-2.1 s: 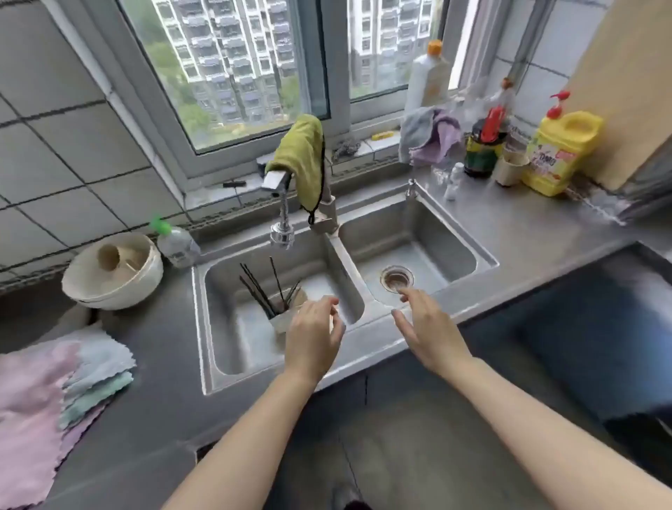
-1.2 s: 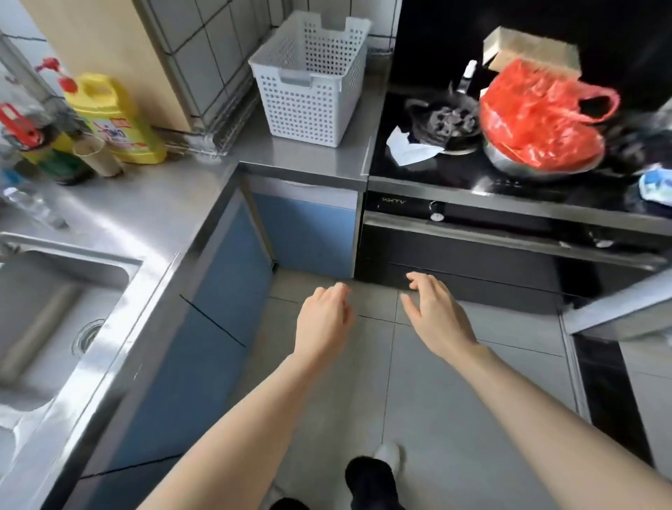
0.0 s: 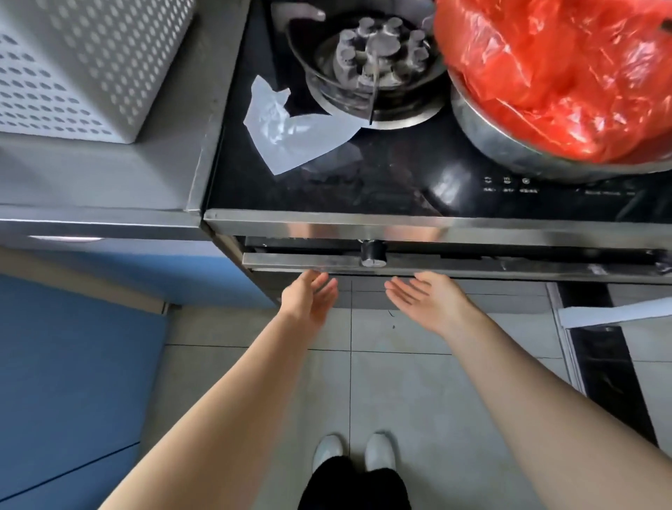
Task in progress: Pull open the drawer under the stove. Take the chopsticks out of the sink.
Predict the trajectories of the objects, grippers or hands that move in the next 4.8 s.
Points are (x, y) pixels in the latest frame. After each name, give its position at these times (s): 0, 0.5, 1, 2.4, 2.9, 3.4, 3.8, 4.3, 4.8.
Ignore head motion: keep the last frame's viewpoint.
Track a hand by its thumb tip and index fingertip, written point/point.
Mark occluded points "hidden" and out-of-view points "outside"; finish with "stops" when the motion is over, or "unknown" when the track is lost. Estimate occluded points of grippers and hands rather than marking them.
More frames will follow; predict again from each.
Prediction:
steel drawer with black front: (462, 269) (455, 275) (464, 282) (476, 341) (478, 345) (494, 367) (494, 367) (494, 367) hidden
left hand: (319, 275)/(326, 273) (323, 266)/(325, 268) (324, 286)/(324, 292) (314, 399)/(319, 408) (318, 402)/(320, 404) (279, 411)/(290, 391) outside unknown
right hand: (411, 278)/(402, 279) (430, 265)/(422, 266) (427, 283)/(422, 286) (439, 399)/(432, 401) (434, 396)/(435, 402) (399, 418)/(392, 388) outside unknown

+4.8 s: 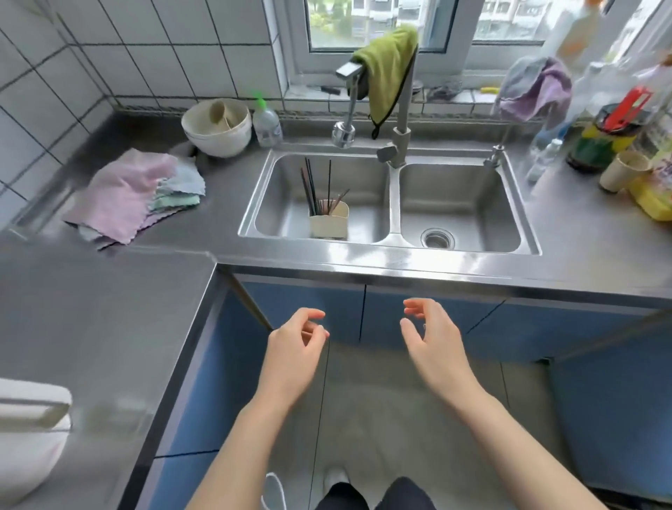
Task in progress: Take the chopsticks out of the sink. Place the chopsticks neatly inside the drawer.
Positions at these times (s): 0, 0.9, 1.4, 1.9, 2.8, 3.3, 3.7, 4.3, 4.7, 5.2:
bundle of mostly black chopsticks: (311, 191) (311, 191) (311, 191) (311, 191) (313, 201) (309, 195) (307, 191) (284, 166) (290, 165) (354, 190)
bundle of mixed red, green and tan chopsticks: (333, 198) (333, 198) (333, 198) (333, 198) (327, 195) (330, 196) (327, 192) (310, 172) (330, 176) (396, 225)
left hand: (319, 326)/(326, 316) (304, 215)/(293, 200) (311, 222)/(294, 193) (320, 212)/(303, 181) (321, 202)/(317, 202) (317, 186)/(313, 189) (310, 177)/(310, 187) (288, 148)/(290, 158) (297, 142)/(295, 161) (374, 168)/(359, 192)
right hand: (405, 320)/(402, 304) (343, 204)/(369, 189) (328, 214)/(353, 190) (315, 208)/(333, 177) (320, 191)/(319, 189) (323, 181)/(323, 190) (321, 176)/(314, 188) (301, 154)/(303, 166) (326, 151)/(321, 163) (395, 191)/(389, 216)

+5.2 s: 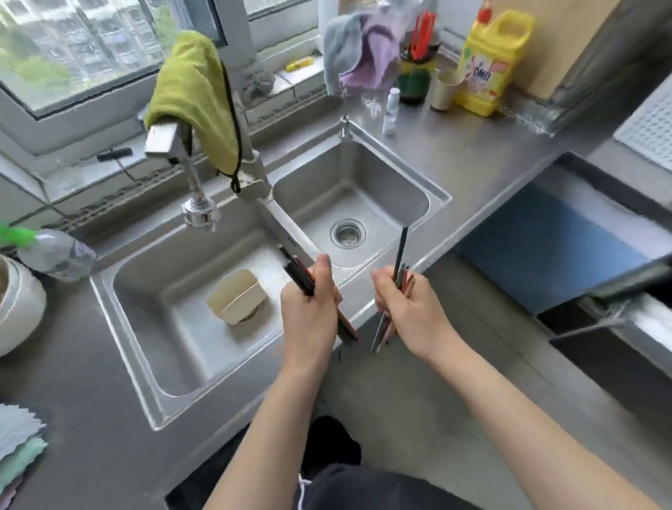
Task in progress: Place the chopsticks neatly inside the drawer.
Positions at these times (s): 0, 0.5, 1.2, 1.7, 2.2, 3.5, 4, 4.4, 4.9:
bundle of mostly black chopsticks: (317, 295) (639, 450) outside outside outside hidden hidden hidden outside
bundle of mixed red, green and tan chopsticks: (392, 298) outside outside outside outside (669, 375) (666, 381) outside (668, 382)
left hand: (324, 255)/(332, 299) (624, 389)/(626, 439) outside outside outside unknown
right hand: (374, 268)/(392, 302) outside outside outside outside outside (665, 362)/outside outside (667, 359)/(668, 373)

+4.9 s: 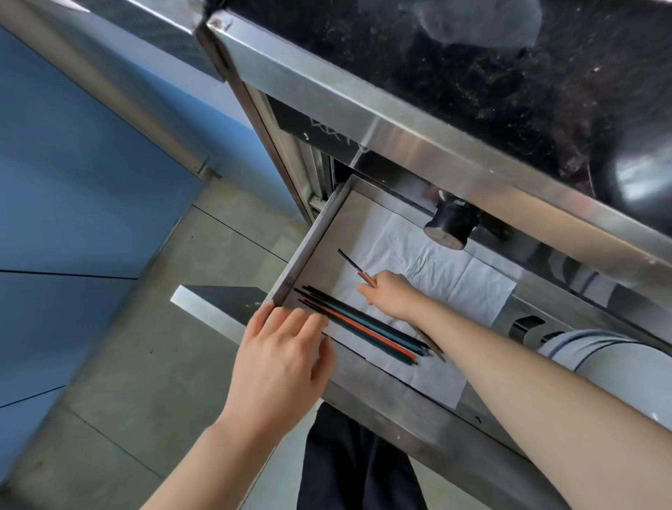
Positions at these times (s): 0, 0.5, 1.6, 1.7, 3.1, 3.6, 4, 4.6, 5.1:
bundle of mostly black chopsticks: (360, 326) (360, 326) (360, 326) (360, 326) (340, 327) (337, 329) (333, 324) stops
bundle of mixed red, green and tan chopsticks: (394, 303) (360, 298) (354, 301) (358, 303) (361, 307) (357, 306) stops
left hand: (316, 336)/(314, 341) (315, 343)/(313, 353) (310, 341)/(309, 353) (308, 340)/(309, 350) (306, 341)/(303, 350) stops
right hand: (360, 283)/(371, 301) (343, 291)/(352, 280) (344, 325)/(337, 285) (341, 323)/(333, 284) (333, 328)/(315, 300) (350, 345)/(329, 319) (336, 332)/(319, 305) (330, 331)/(317, 305) (346, 322)/(338, 289)

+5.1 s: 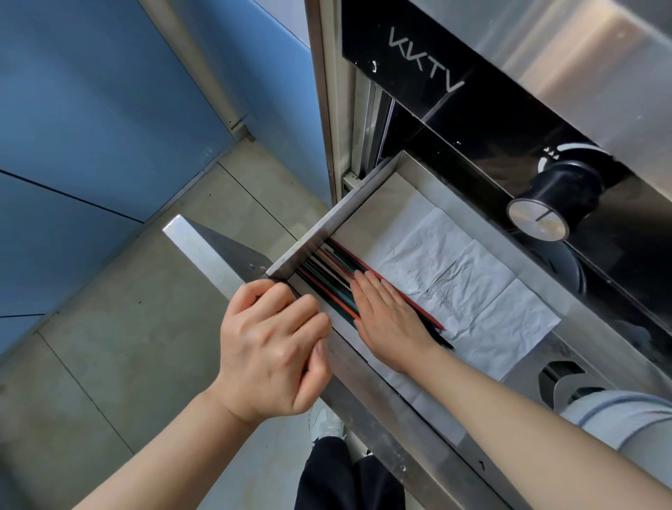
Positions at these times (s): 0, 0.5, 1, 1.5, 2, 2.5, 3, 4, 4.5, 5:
bundle of mostly black chopsticks: (349, 307) (348, 307) (366, 325) (366, 325) (366, 325) (371, 332) (377, 337) (373, 335) (370, 336) (374, 339)
bundle of mixed red, green and tan chopsticks: (380, 291) (381, 292) (392, 302) (393, 305) stops
right hand: (355, 316)/(355, 277) (350, 309)/(347, 276) (456, 350)/(449, 337) (456, 346)/(452, 337) (438, 368)/(438, 369) (405, 394)/(408, 395) (425, 372)/(431, 363) (420, 389)/(419, 385) (410, 390)/(412, 390) (434, 363)/(436, 366)

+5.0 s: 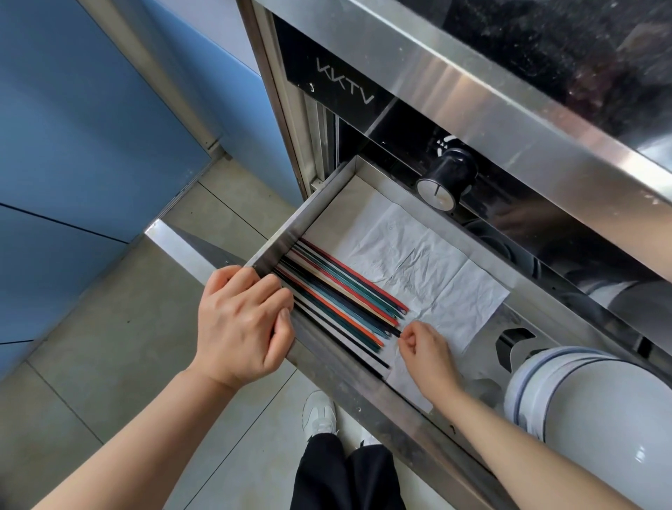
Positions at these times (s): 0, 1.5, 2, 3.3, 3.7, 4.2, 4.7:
bundle of mixed red, green and tan chopsticks: (351, 283) (351, 283) (351, 283) (348, 281) (346, 282) (342, 286) (336, 284)
right hand: (401, 341)/(403, 342) (390, 365)/(394, 362) (379, 365)/(395, 373) (377, 313)/(375, 306) (370, 318)/(353, 280) (362, 316)/(344, 287) (369, 302)/(360, 275)

